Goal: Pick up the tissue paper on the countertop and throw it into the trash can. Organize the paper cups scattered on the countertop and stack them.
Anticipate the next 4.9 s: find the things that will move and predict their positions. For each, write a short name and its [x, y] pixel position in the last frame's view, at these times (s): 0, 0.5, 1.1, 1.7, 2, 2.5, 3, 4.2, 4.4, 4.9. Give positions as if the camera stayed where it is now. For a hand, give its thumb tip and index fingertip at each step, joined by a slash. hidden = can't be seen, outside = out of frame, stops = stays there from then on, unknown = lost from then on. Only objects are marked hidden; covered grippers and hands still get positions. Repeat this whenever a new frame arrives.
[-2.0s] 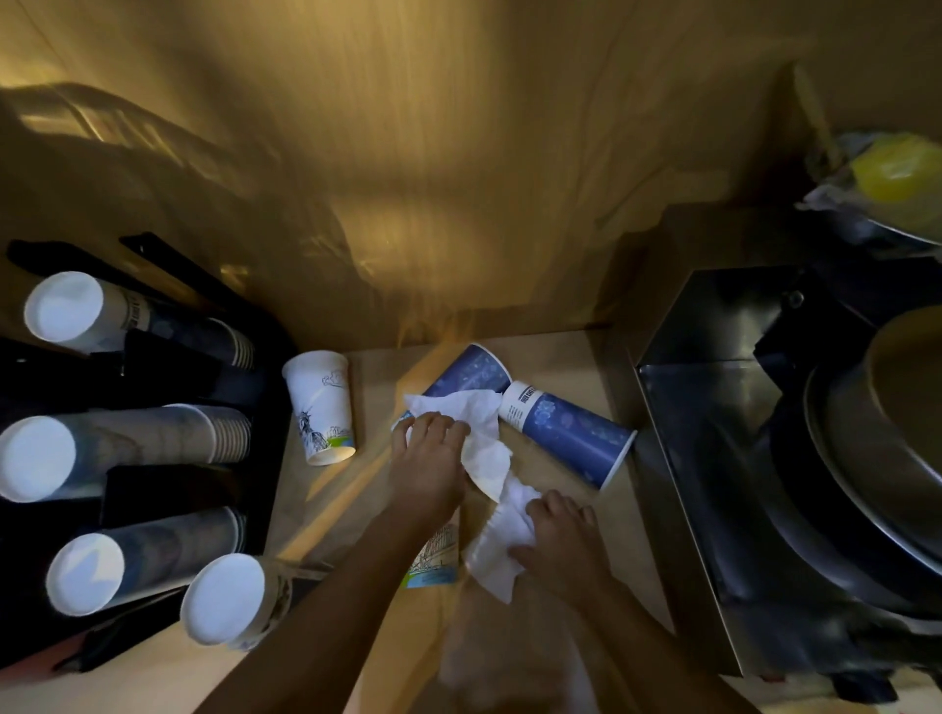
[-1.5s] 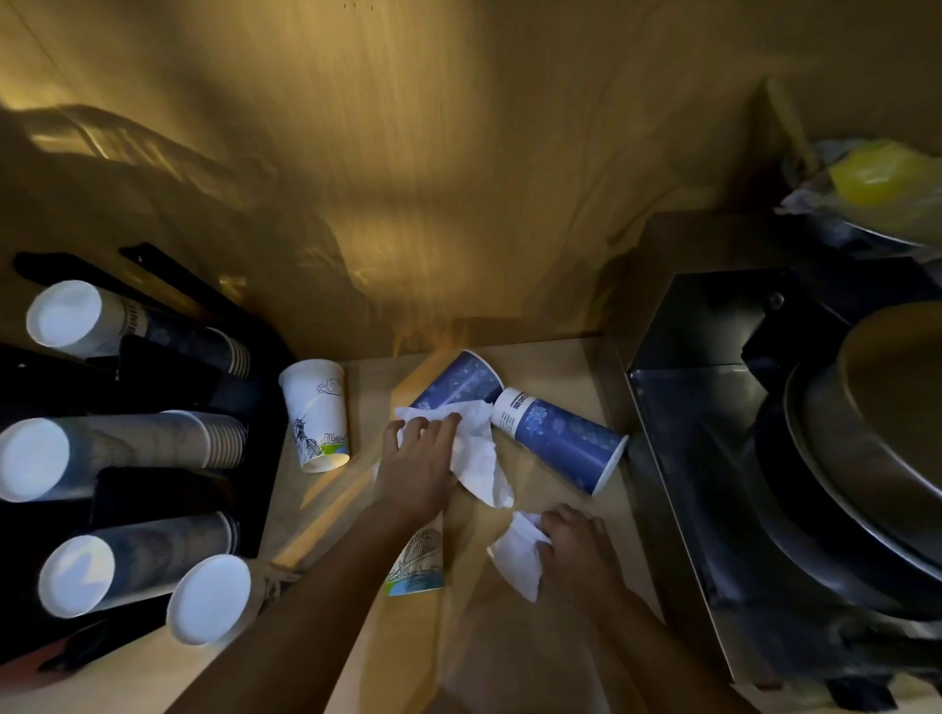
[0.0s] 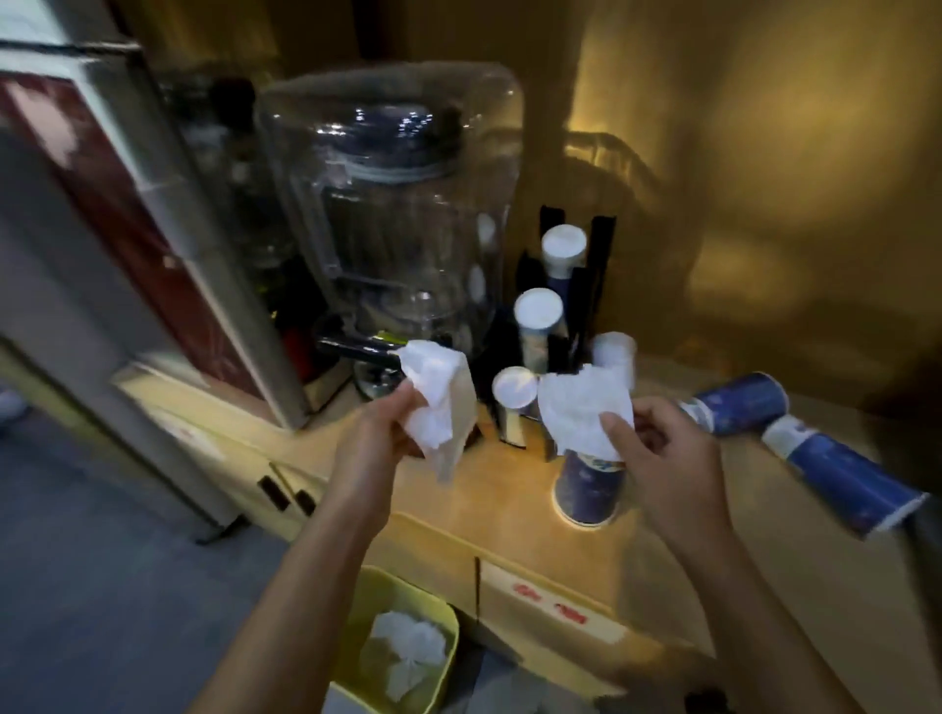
white crumpled tissue: [439, 400] [312, 556] [348, 613] [391, 669] [391, 669] [391, 669] [391, 669] hidden hidden hidden
white crumpled tissue: [584, 411] [381, 525] [382, 583] [409, 648] [409, 648] [409, 648] [409, 648] hidden hidden hidden
white printed paper cup: [679, 496] [679, 496] [679, 496] [679, 496] [679, 496] [679, 496] [679, 496] [679, 496] [679, 496] [686, 473]
left hand: [416, 384]/[449, 392] [276, 571]/[279, 571] [323, 623]/[326, 624] [374, 675]/[365, 672] [351, 659]/[340, 665] [254, 547]/[237, 537] [370, 431]/[367, 416] [740, 402]/[718, 395] [730, 423]/[709, 409] [731, 493]/[649, 447]
right hand: [602, 412]/[606, 425] [390, 519]/[400, 525] [382, 582]/[385, 585] [416, 659]/[414, 631] [384, 632]/[384, 609] [285, 535]/[287, 503] [403, 438]/[410, 392] [778, 379]/[775, 362] [770, 385]/[769, 367] [724, 367]/[719, 349]

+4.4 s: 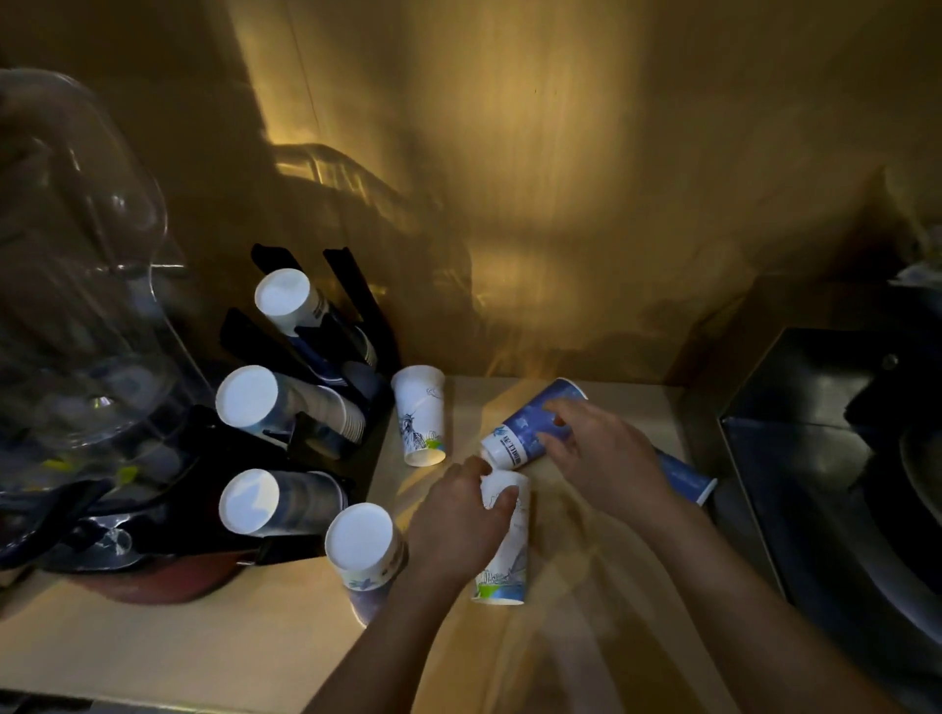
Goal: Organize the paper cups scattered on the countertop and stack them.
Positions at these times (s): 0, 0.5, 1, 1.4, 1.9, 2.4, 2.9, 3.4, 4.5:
white printed paper cup: [505, 540] [506, 521] [498, 529] [499, 524] [483, 508] [488, 509] [491, 545] hidden hidden
white printed paper cup: [421, 415] [421, 415] [420, 402] [428, 396] [442, 367] [528, 306] [493, 454] [494, 504] [433, 443]
left hand: [512, 478]/[495, 461] [542, 543]/[458, 504] [542, 595]/[475, 567] [549, 574]/[474, 531] [500, 508]/[462, 438] [520, 502]/[484, 456] [463, 527]/[454, 500] [486, 488]/[467, 456] [423, 419]/[411, 394]
right hand: [541, 427]/[542, 402] [508, 402]/[505, 379] [436, 429]/[392, 426] [447, 451]/[436, 446] [440, 385]/[433, 327] [521, 290]/[549, 231] [482, 462]/[489, 384] [478, 521]/[471, 457] [428, 447]/[421, 390]

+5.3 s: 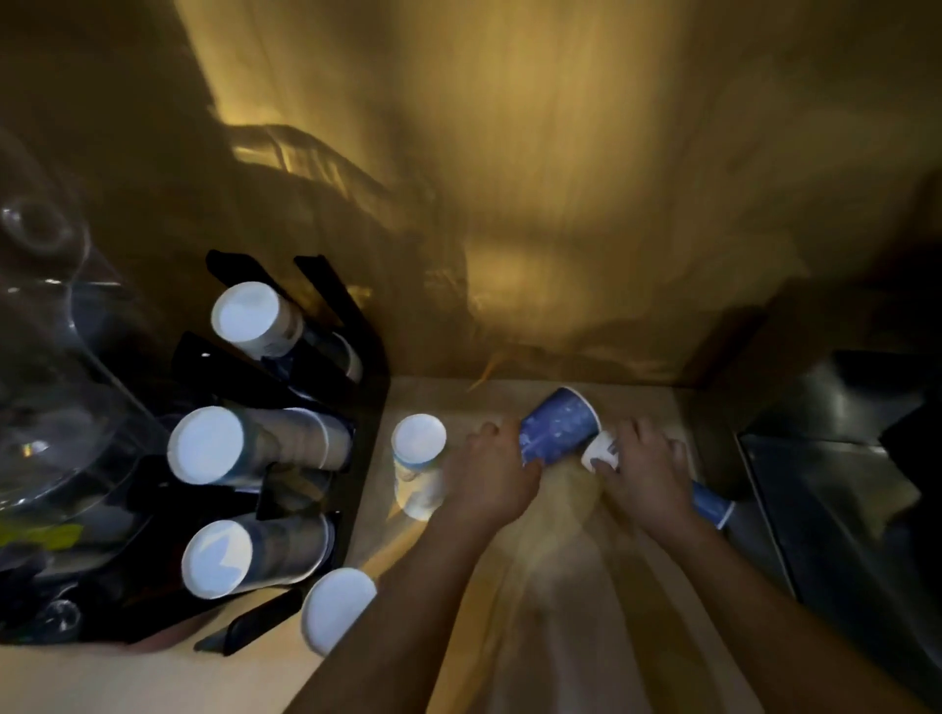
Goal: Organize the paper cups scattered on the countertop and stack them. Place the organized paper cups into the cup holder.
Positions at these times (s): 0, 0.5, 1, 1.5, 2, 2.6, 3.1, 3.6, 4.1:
blue paper cup: [552, 430] [549, 434] [548, 419] [565, 468] [577, 510] hidden hidden hidden hidden
blue paper cup: [658, 483] [651, 477] [652, 491] [690, 446] [684, 393] [592, 494] [586, 466] [568, 489] [568, 489]
left hand: [536, 454]/[518, 428] [519, 476]/[497, 439] [556, 421]/[524, 380] [583, 470]/[558, 420] [608, 493]/[589, 434] [577, 470]/[569, 451] [572, 431]/[566, 418] [499, 429]/[489, 416] [373, 484]/[375, 506]
right hand: [595, 456]/[611, 424] [633, 498]/[651, 449] [621, 508]/[634, 425] [642, 454]/[714, 361] [625, 439]/[701, 342] [554, 529]/[586, 460] [553, 495]/[584, 428] [573, 532]/[582, 511] [421, 574]/[431, 589]

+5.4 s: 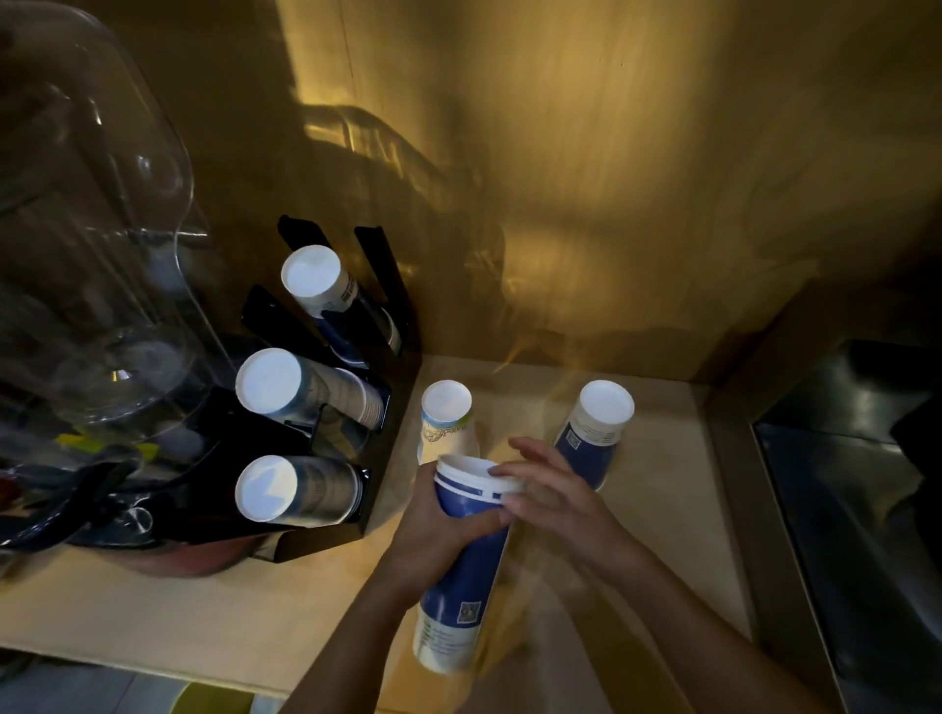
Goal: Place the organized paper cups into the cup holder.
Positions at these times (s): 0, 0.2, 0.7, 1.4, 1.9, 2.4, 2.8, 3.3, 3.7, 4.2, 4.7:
nested blue paper cups: [462, 565] [464, 565] [436, 599] [448, 592] [450, 601] [413, 594] [426, 581] [509, 544] [532, 448] [484, 373] [321, 180]
white printed paper cup: hidden [479, 467] [520, 435] [499, 476] [477, 490] [457, 369] [445, 427] stops
left hand: [506, 518]/[467, 465] [510, 519]/[468, 458] [482, 553]/[440, 489] [498, 584]/[456, 450] [501, 579]/[457, 474] [459, 563]/[398, 494] [479, 539]/[425, 481] [553, 492]/[516, 444] [543, 510]/[519, 424] [474, 409]/[441, 364] [220, 154]/[286, 188]
right hand: [498, 497]/[489, 473] [504, 475]/[495, 487] [577, 381]/[567, 407] [551, 444]/[536, 428] [493, 525]/[474, 439] [432, 418]/[472, 350] [474, 445]/[470, 442] [522, 455]/[531, 478] [565, 406]/[549, 423] [478, 442]/[468, 380] [302, 282]/[334, 160]

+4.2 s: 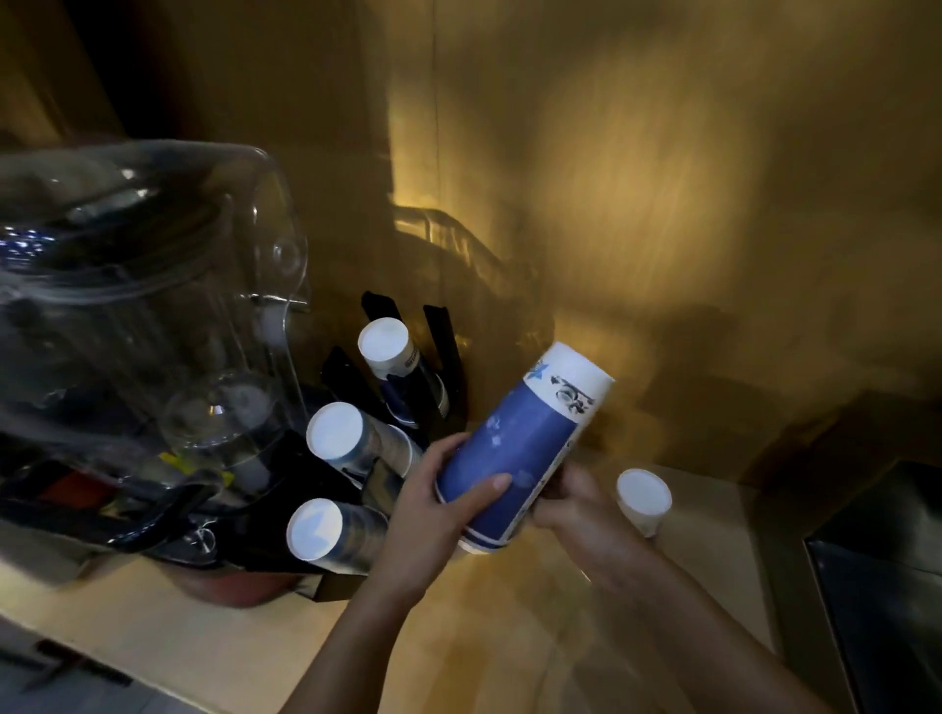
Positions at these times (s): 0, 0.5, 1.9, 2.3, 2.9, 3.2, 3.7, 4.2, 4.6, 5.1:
blue paper cup: [639, 508] [639, 508] [639, 508] [635, 514] [629, 460] [595, 363] [372, 242] [346, 286] [377, 333] [382, 342]
nested blue paper cups: [523, 446] [407, 275] [395, 360] [395, 360] [395, 360] [395, 360] hidden hidden hidden hidden
left hand: [510, 479]/[484, 434] [338, 256]/[377, 277] [588, 434]/[571, 384] [633, 561]/[615, 490] [633, 513]/[612, 438] [591, 425]/[569, 348] [412, 307]/[379, 230] [385, 334]/[348, 266] [386, 359]/[378, 303] [384, 352]/[367, 310]
right hand: [511, 511]/[507, 451] [379, 352]/[418, 260] [614, 410]/[619, 396] [616, 542]/[638, 480] [601, 484]/[627, 424] [574, 391]/[608, 316] [367, 279]/[399, 187] [336, 320]/[362, 237] [367, 345]/[386, 290] [386, 341]/[397, 293]

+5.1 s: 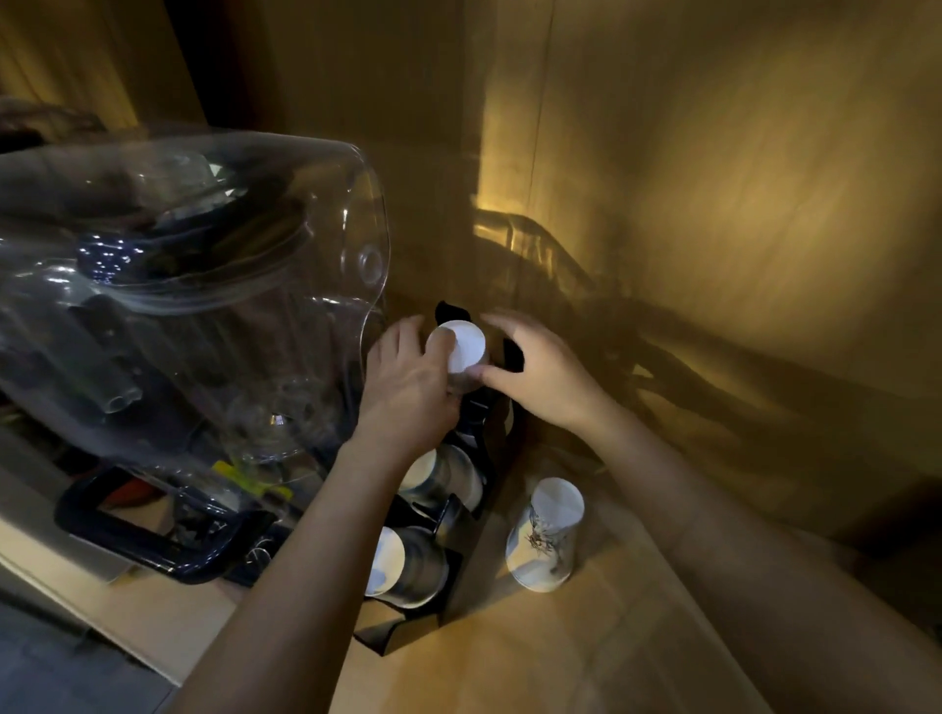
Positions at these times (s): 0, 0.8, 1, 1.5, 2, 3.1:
white printed paper cup: [545, 534] [554, 527] [557, 525] [585, 478] [534, 371] [419, 446]
left hand: [463, 375]/[446, 327] [577, 572]/[534, 496] [573, 567]/[554, 497] [591, 525]/[580, 453] [529, 442]/[518, 330] [418, 485]/[397, 409]
right hand: [468, 364]/[480, 310] [537, 555]/[548, 486] [539, 551]/[553, 489] [566, 502]/[596, 439] [509, 423]/[551, 305] [403, 481]/[425, 381]

